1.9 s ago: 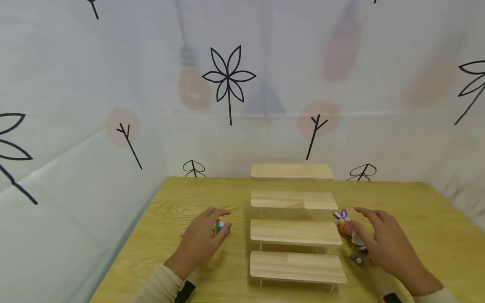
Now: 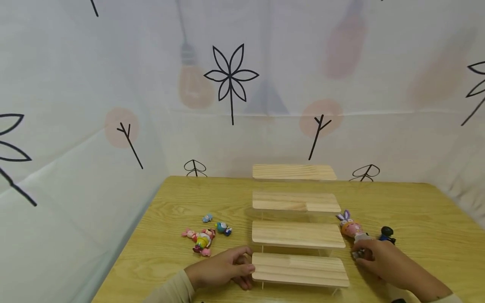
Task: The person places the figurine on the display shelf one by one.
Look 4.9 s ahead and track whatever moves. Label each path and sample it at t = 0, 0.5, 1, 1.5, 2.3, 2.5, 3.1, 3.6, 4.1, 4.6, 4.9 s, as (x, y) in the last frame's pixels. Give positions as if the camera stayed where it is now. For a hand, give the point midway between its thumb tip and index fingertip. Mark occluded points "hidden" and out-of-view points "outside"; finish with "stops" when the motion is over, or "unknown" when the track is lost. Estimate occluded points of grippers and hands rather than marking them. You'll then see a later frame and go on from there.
small gray Totoro figurine: (358, 254) (356, 256) (353, 246) (345, 231) (329, 218) (324, 217) (315, 212) (305, 199) (290, 188) (282, 187) (281, 187)
left hand: (261, 265) (265, 266) (262, 264) (258, 255) (259, 252) stops
right hand: (360, 259) (359, 261) (355, 252) (350, 233) (335, 216) (331, 215) (322, 211) (315, 201) (301, 191) (289, 189) (285, 189)

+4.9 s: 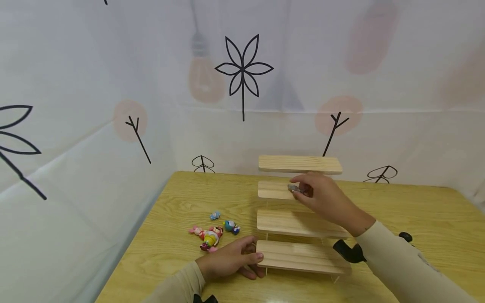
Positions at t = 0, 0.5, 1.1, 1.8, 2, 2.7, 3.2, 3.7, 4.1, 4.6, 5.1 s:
small gray Totoro figurine: (293, 188) (290, 185) (280, 184) (272, 187) stops
right hand: (298, 190) (293, 191) (286, 187) (279, 189) (279, 189) (278, 189) (278, 188) (299, 186) (328, 205) (352, 212) (377, 213)

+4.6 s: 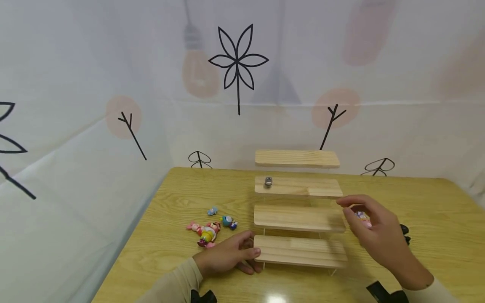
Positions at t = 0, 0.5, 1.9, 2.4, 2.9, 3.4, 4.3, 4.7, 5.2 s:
right hand: (350, 206) (375, 206) (368, 217) (366, 219) (365, 221) (363, 223) stops

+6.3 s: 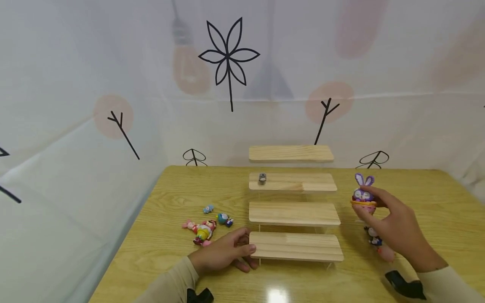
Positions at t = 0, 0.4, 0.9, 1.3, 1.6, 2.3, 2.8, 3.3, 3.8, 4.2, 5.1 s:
purple rabbit sundae figurine: (363, 200) (363, 200) (362, 200) (355, 199) (346, 195) (320, 182) (308, 176) (298, 173) (291, 171) stops
right hand: (365, 199) (365, 197) (365, 199) (358, 199) (350, 196) (326, 182) (313, 176) (303, 172) (297, 171) (294, 172) (298, 175)

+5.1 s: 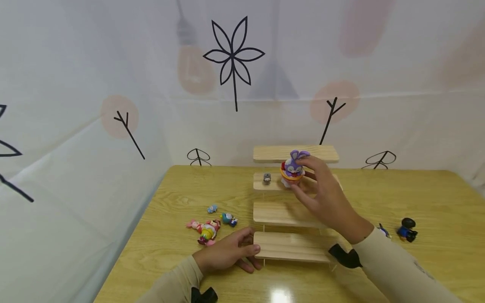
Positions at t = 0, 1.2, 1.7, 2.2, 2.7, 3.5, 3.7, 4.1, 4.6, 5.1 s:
black and white Kuromi figurine: (383, 231) (383, 231) (383, 231) (383, 231) (383, 231) (383, 234) (382, 234) (378, 224) (373, 211) (354, 198)
right hand: (303, 176) (350, 211) (380, 212) (395, 209) (386, 223) (380, 228) (379, 227) (376, 218) (376, 207) (357, 196)

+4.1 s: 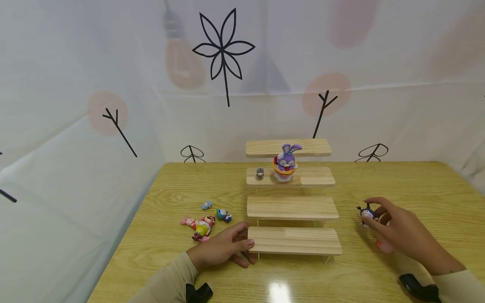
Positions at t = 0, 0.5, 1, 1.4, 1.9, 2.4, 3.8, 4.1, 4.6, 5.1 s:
black and white Kuromi figurine: (368, 215) (361, 203) (341, 190) (327, 179) (319, 174) (314, 172) stops
right hand: (369, 211) (367, 200) (349, 189) (335, 177) (327, 172) (321, 170) (321, 167) (330, 169) (348, 184) (356, 197)

